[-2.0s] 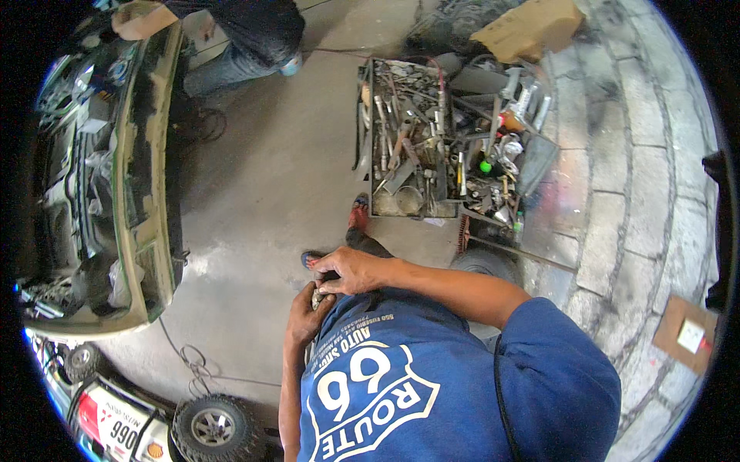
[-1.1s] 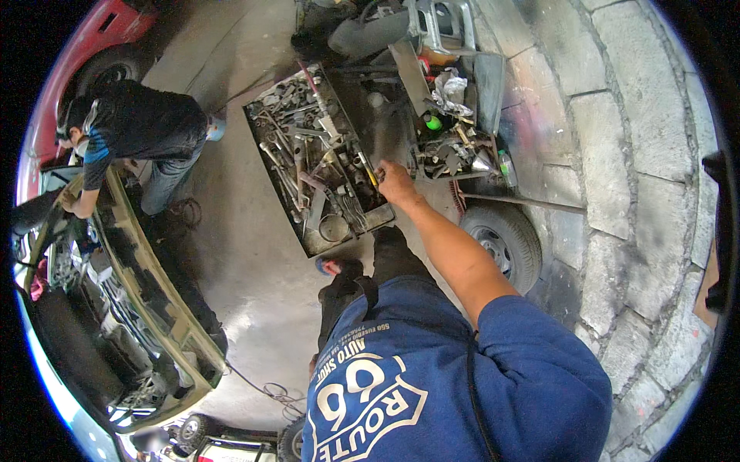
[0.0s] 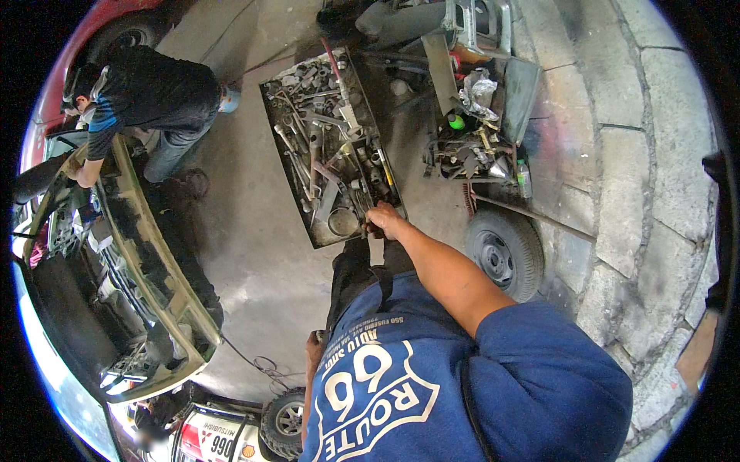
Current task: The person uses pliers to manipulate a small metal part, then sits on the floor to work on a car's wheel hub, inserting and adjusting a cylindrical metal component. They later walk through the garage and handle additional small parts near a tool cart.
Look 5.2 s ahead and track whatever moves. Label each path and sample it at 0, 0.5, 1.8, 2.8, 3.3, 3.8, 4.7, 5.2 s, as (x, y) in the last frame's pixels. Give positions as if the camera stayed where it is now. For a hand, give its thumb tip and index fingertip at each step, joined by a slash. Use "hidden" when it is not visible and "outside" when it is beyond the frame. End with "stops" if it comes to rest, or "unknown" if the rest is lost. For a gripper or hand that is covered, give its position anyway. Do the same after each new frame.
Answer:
small silver metal part: (319, 335) (317, 329) (337, 324) (318, 310) (329, 306) (331, 301) (333, 297) (335, 304)
left hand: (324, 332)/(324, 332) (325, 328)/(323, 327) (340, 320)/(339, 321) (325, 308)/(324, 309) (336, 304)/(328, 304) (337, 298)/(331, 299) (339, 294)/(336, 298) (341, 300)/(339, 303)
right hand: (366, 218)/(367, 214) (371, 208)/(379, 199) (412, 184)/(393, 168) (392, 195)/(389, 182) (406, 182)/(398, 179) (405, 157)/(399, 150) (401, 176)/(392, 165) (315, 239)/(317, 221)

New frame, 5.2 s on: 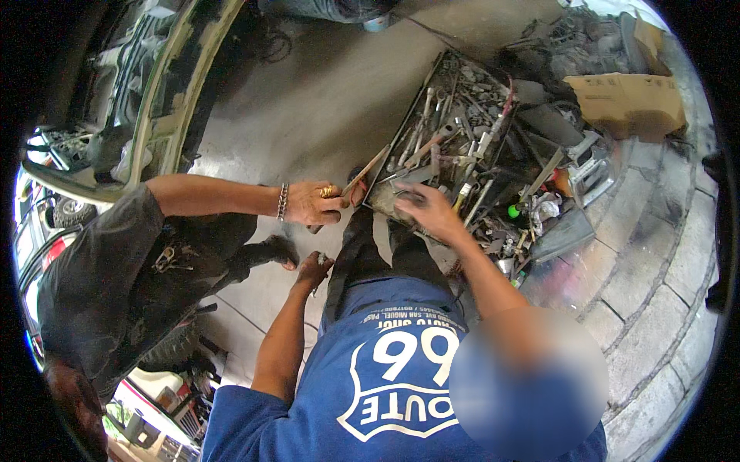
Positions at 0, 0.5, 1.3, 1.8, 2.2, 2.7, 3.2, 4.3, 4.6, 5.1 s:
small silver metal part: (321, 259) (314, 257) (305, 256) (309, 249) (306, 250) (315, 250) (299, 252) (305, 246) (305, 242) (299, 243)
long screwdriver with brown handle: (353, 182) (407, 179) (451, 169) (447, 177) stops
left hand: (332, 261)/(324, 261) (325, 258)/(319, 261) (314, 259)/(308, 259) (318, 252)/(311, 251) (315, 254)/(308, 252) (324, 255)/(316, 255) (309, 255)/(303, 254) (313, 252)/(306, 251) stops
right hand: (401, 202)/(405, 189) (421, 168)/(409, 171) (452, 170)/(459, 164) (456, 205)/(473, 185) (438, 224)/(450, 213) (454, 208)/(464, 206) (460, 197)/(475, 180) (427, 219)/(427, 214) (436, 205)/(439, 194) (452, 195)/(447, 186)

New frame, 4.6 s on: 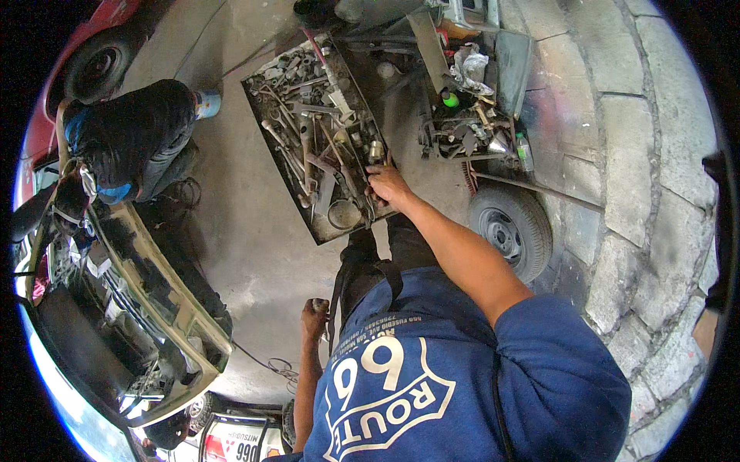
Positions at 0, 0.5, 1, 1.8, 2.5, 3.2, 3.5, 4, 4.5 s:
small silver metal part: (318, 304) (317, 307) (305, 301) (314, 303) (318, 296) (353, 312) (353, 339) (355, 361) (346, 367)
small dark metal socket: hidden hidden hidden hidden (372, 197) (347, 302) (347, 332) (349, 359) (327, 195)
left hand: (326, 301)/(324, 303) (327, 304)/(324, 307) (314, 300)/(310, 302) (322, 300)/(319, 302) (327, 293)/(323, 295) (361, 312)/(349, 303) (357, 338)/(352, 334) (357, 360)/(353, 355) (344, 361)/(350, 357)
right hand: (369, 185)/(365, 170) (365, 167)/(357, 164) (372, 153)/(361, 145) (362, 201)/(366, 186) (361, 192)/(370, 181) (352, 311)/(349, 301) (351, 339)/(347, 332) (354, 363)/(349, 358) (335, 198)/(330, 192)

